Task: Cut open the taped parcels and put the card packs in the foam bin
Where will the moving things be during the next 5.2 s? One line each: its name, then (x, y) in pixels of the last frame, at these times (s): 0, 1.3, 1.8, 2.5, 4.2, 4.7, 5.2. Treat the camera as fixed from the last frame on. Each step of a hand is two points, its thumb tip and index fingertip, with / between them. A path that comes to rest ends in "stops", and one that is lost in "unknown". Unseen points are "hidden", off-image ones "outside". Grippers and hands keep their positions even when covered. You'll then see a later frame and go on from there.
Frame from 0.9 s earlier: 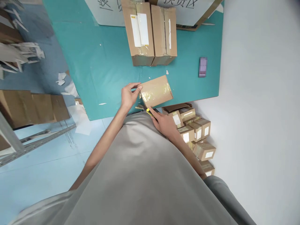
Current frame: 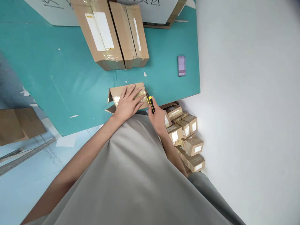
small taped cardboard parcel: (127, 97) (131, 101) (130, 99) (125, 99) (121, 96) (98, 91) (120, 96)
yellow and black utility knife: (151, 103) (150, 108) (152, 114) (159, 85) (157, 88) stops
left hand: (143, 104)/(146, 96) (143, 105)/(149, 99) (143, 103)/(147, 97) (112, 106)/(106, 101) (98, 95)/(108, 89) (78, 99)/(94, 94) (120, 100)/(122, 100)
right hand: (150, 107)/(153, 96) (150, 116)/(155, 105) (152, 120)/(156, 109) (155, 89)/(158, 85) (140, 89)/(143, 88) (134, 88)/(133, 88) (147, 85)/(142, 87)

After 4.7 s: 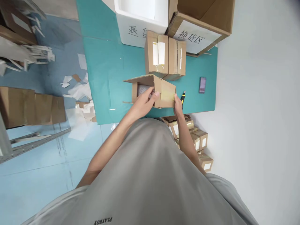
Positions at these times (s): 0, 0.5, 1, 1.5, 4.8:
small taped cardboard parcel: (154, 92) (158, 99) (152, 99) (149, 97) (153, 100)
left hand: (159, 93)/(161, 93) (162, 102)/(160, 102) (153, 105)/(150, 96) (146, 107)/(140, 93) (137, 102)/(137, 87)
right hand: (175, 95)/(169, 95) (183, 94)/(174, 95) (167, 101)/(172, 93) (164, 96)/(171, 86) unknown

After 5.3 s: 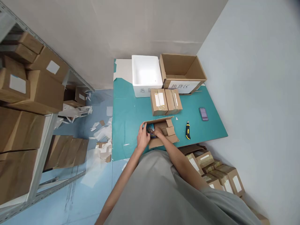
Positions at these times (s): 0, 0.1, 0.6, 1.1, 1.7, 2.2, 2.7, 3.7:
colorful card pack: hidden (152, 130) (158, 130) (158, 116) (160, 114) (163, 117) (166, 118) (162, 115)
left hand: (147, 134)/(147, 122) (147, 134)/(148, 122) (156, 131)/(155, 122) (164, 125)/(158, 123) (179, 130)/(173, 124) (175, 130)/(172, 128) (177, 134)/(173, 128) (179, 132)/(175, 127)

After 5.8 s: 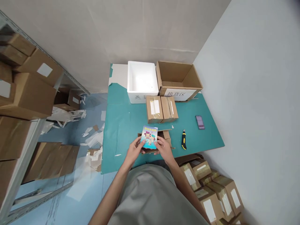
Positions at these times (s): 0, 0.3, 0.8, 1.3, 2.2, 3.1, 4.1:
small taped cardboard parcel: (157, 141) (157, 141) (157, 141) (154, 144) (144, 144) (135, 148) (138, 149)
colorful card pack: (149, 137) (148, 96) (144, 85) stops
left hand: (147, 140)/(146, 138) (146, 103)/(143, 99) (139, 142)/(133, 138) (142, 147)/(143, 144) (131, 160)/(131, 152) (125, 147)/(122, 145) (127, 153)/(121, 157)
right hand: (152, 141)/(153, 134) (156, 102)/(156, 97) (173, 134)/(176, 133) (168, 141)/(169, 136) (161, 154)/(160, 146) (147, 155)/(148, 153) (156, 145)/(147, 151)

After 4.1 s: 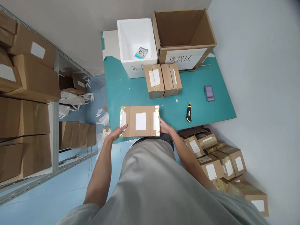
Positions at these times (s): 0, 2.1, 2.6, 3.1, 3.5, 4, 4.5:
small taped cardboard parcel: (140, 121) (132, 122) (133, 119) (133, 121) (138, 116) (151, 117) (157, 135)
left hand: (129, 125)/(125, 129) (119, 128)/(121, 129) (123, 118)/(121, 121) (122, 127)/(121, 129) (122, 125)/(122, 125) (136, 138)/(135, 135) (142, 160)/(140, 155)
right hand: (157, 116)/(149, 123) (142, 110)/(138, 115) (147, 115)/(144, 122) (143, 118)/(144, 120) (150, 119)/(155, 123) (172, 139)/(174, 143) (179, 175)/(177, 177)

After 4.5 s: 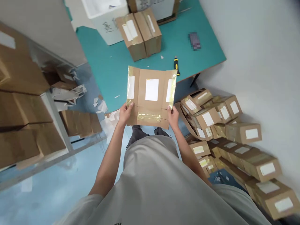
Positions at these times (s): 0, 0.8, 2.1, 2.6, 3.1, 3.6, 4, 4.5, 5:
small taped cardboard parcel: (151, 97) (164, 149) (174, 180) (174, 180) hidden hidden hidden hidden hidden
left hand: (134, 103)/(133, 104) (164, 148)/(166, 145) (185, 200)/(189, 197) (183, 167)/(183, 164) (156, 128)/(156, 123) (127, 97)/(128, 95) (125, 68)/(125, 70) (123, 60)/(124, 63) (121, 63)/(123, 66)
right hand: (169, 107)/(169, 112) (168, 190)/(164, 187) (166, 214)/(164, 210) (179, 192)/(177, 190) (178, 141)/(176, 139) (157, 92)/(158, 91) (137, 53)/(141, 49) (125, 44)/(135, 34) (126, 47)/(135, 38)

